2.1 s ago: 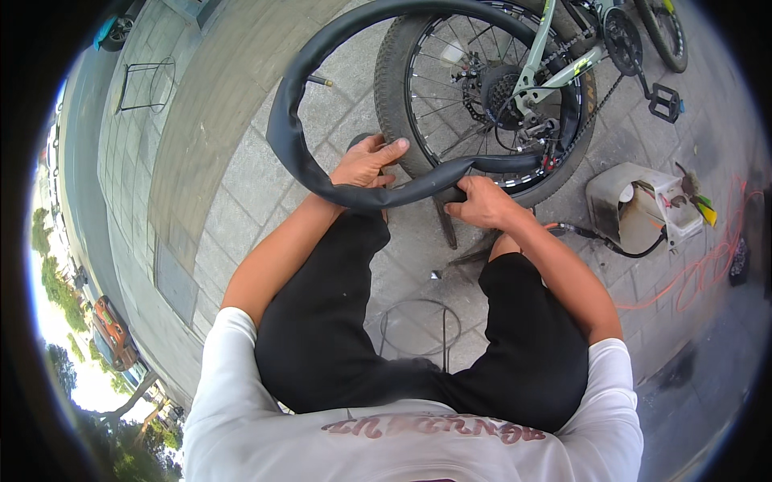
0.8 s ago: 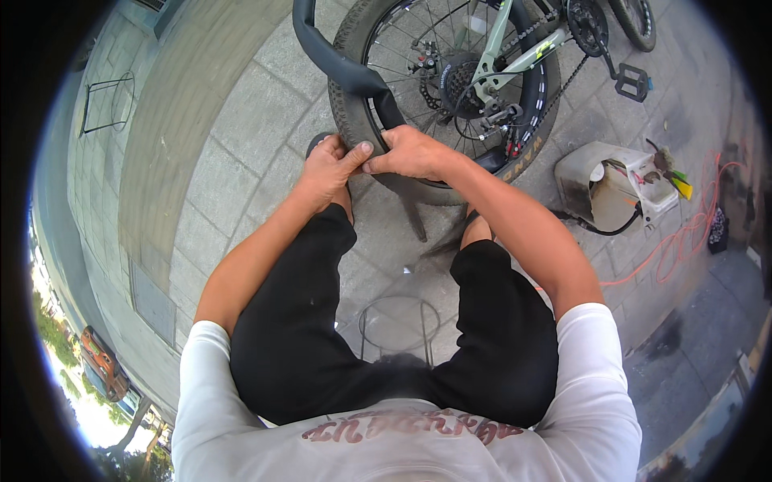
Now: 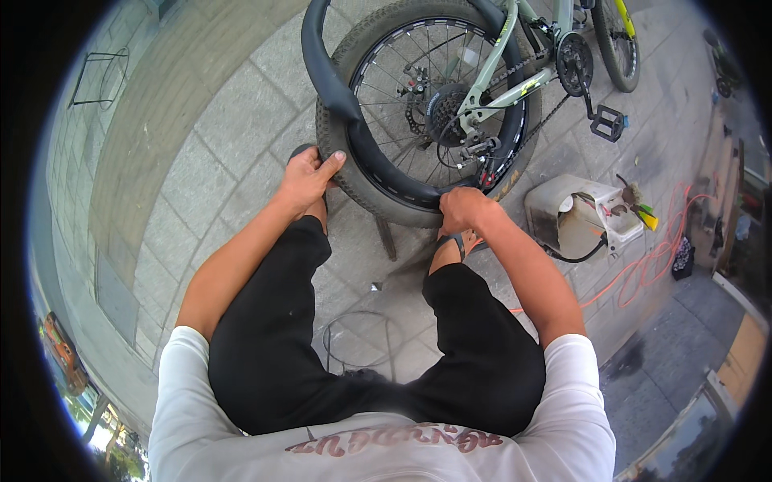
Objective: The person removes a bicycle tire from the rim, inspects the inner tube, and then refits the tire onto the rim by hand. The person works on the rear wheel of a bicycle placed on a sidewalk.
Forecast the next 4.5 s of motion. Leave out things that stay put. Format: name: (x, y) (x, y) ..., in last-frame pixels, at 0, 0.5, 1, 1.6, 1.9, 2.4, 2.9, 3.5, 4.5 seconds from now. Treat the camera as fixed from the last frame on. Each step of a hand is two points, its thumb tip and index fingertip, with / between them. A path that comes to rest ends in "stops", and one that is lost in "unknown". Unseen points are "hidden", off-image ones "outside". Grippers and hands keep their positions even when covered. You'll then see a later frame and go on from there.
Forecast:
left hand: (343, 153)/(341, 155) (351, 165)/(333, 167) (347, 155)/(331, 160) (351, 155)/(340, 153) (361, 170)/(338, 154) (357, 163)/(336, 150) (343, 150)/(334, 146) (354, 161)/(338, 155) (348, 158)/(332, 153)
right hand: (443, 231)/(448, 216) (365, 214)/(384, 207) (420, 234)/(433, 217) (399, 228)/(412, 217) (358, 212)/(376, 201) (425, 233)/(434, 216) (403, 231)/(416, 217) (408, 234)/(420, 216) (352, 207)/(372, 199)

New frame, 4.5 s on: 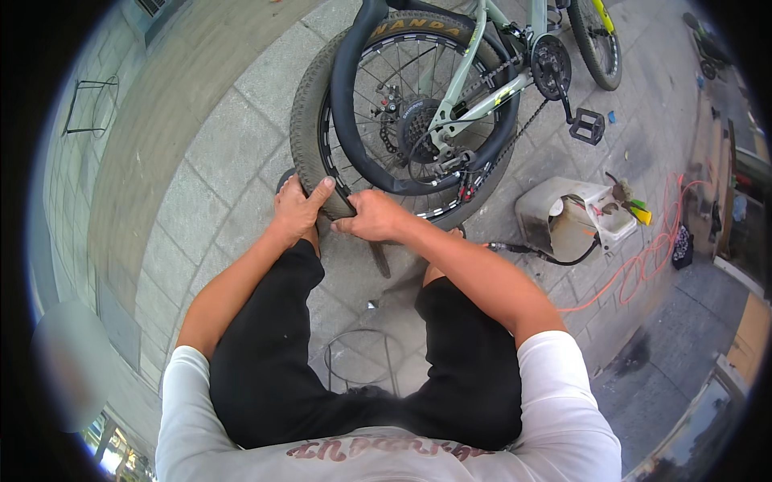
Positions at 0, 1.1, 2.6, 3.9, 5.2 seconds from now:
left hand: (329, 182)/(316, 178) (332, 190)/(316, 182) (337, 197)/(311, 176) (341, 195)/(321, 178) (330, 182)/(325, 178)
right hand: (337, 231)/(357, 221) (352, 238)/(370, 227) (346, 238)/(363, 227) (368, 245)/(382, 230) (430, 247)/(433, 233)

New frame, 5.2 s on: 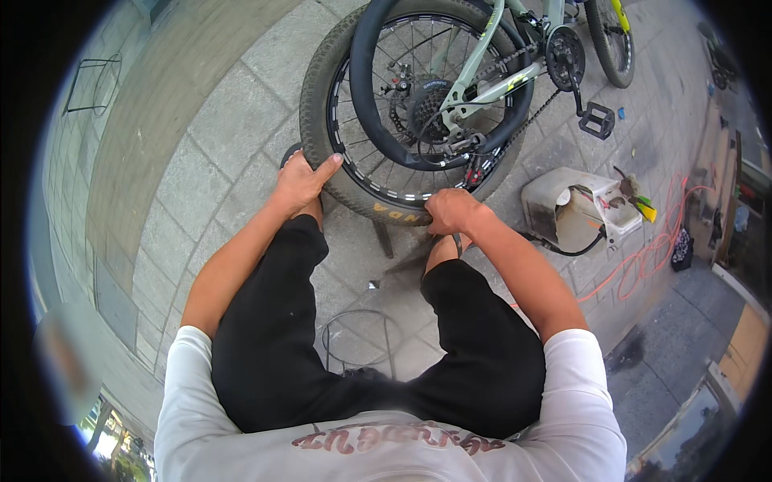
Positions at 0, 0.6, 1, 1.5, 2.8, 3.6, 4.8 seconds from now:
left hand: (337, 158)/(332, 155) (345, 166)/(332, 160) (343, 159)/(333, 157) (349, 164)/(332, 156) (344, 162)/(326, 157) (346, 171)/(334, 160) (337, 158)/(313, 165)
right hand: (435, 229)/(438, 214) (354, 216)/(374, 207) (430, 229)/(437, 216) (358, 220)/(375, 205) (424, 228)/(437, 211) (386, 219)/(408, 208) (352, 207)/(372, 197)

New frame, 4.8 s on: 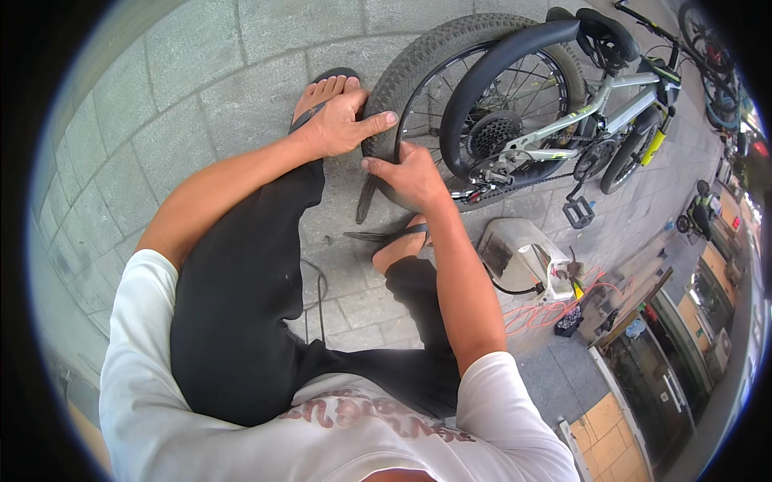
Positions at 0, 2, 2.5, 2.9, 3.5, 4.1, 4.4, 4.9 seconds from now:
left hand: (391, 117)/(354, 103) (383, 133)/(355, 91) (381, 142)/(354, 90) (379, 135)/(360, 80) (384, 143)/(359, 98) (381, 149)/(359, 83) (378, 137)/(357, 87) (379, 144)/(356, 87)
right hand: (369, 168)/(386, 167) (406, 214)/(419, 206) (360, 160)/(378, 162) (416, 218)/(426, 207) (367, 162)/(380, 158) (381, 191)/(395, 189) (365, 172)/(384, 169) (398, 208)/(411, 205)

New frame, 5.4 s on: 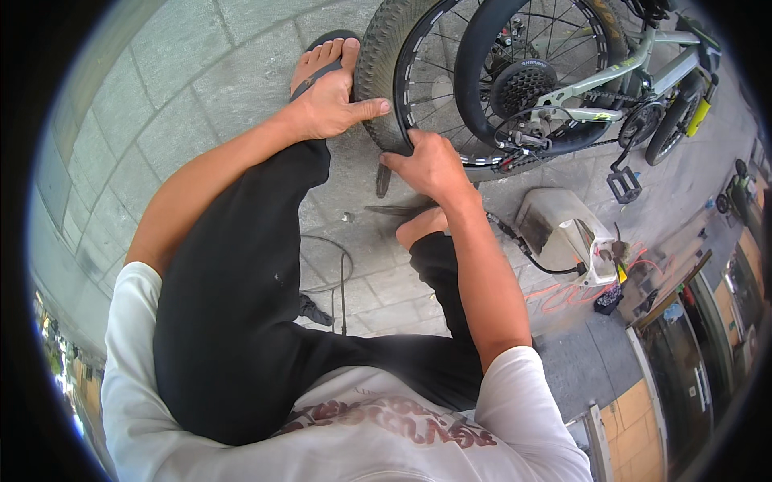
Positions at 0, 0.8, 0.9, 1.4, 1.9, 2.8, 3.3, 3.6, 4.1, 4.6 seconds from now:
black rubber inner tube: (469, 66) (469, 66) (469, 66) (469, 66) (469, 66) (469, 66) (469, 66) (469, 66) outside (486, 16)
left hand: (386, 109)/(361, 56) (383, 106)/(354, 48) (380, 102)/(361, 57) (379, 108)/(370, 68) (384, 112)/(373, 82) (384, 123)/(372, 84) (389, 129)/(366, 56) (377, 121)/(357, 51) (375, 124)/(369, 76) (379, 124)/(366, 65)
right hand: (391, 159)/(410, 150) (368, 127)/(389, 123) (381, 152)/(403, 143) (402, 172)/(417, 171) (369, 147)/(395, 140) (395, 171)/(415, 160) (396, 169)/(413, 160) (403, 150)/(427, 132) outside (480, 82)/(467, 68)

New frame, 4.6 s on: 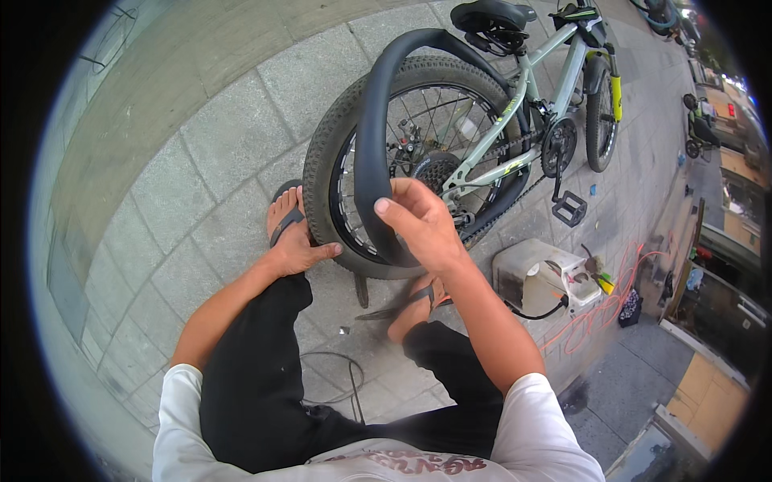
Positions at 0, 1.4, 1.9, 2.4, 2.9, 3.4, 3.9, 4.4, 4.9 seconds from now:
black rubber inner tube: (372, 145) (427, 206) (353, 221) (247, 224) (308, 321) (298, 261) (299, 249) (320, 233) (231, 180)
left hand: (339, 248)/(317, 203) (489, 121)/(469, 136) (424, 135)/(409, 144) (212, 209)/(213, 211) (293, 222)/(302, 232) (328, 294)/(340, 294) (328, 320)/(325, 308) (401, 136)/(384, 102) (190, 131)/(197, 134)
right hand: (380, 200)/(374, 190) (396, 342)/(406, 335) (369, 362)/(364, 342) (356, 375)/(349, 355) (477, 319)/(477, 300) (421, 269)/(417, 266) (489, 236)/(485, 233) (458, 264)/(462, 257) (464, 249)/(464, 244)

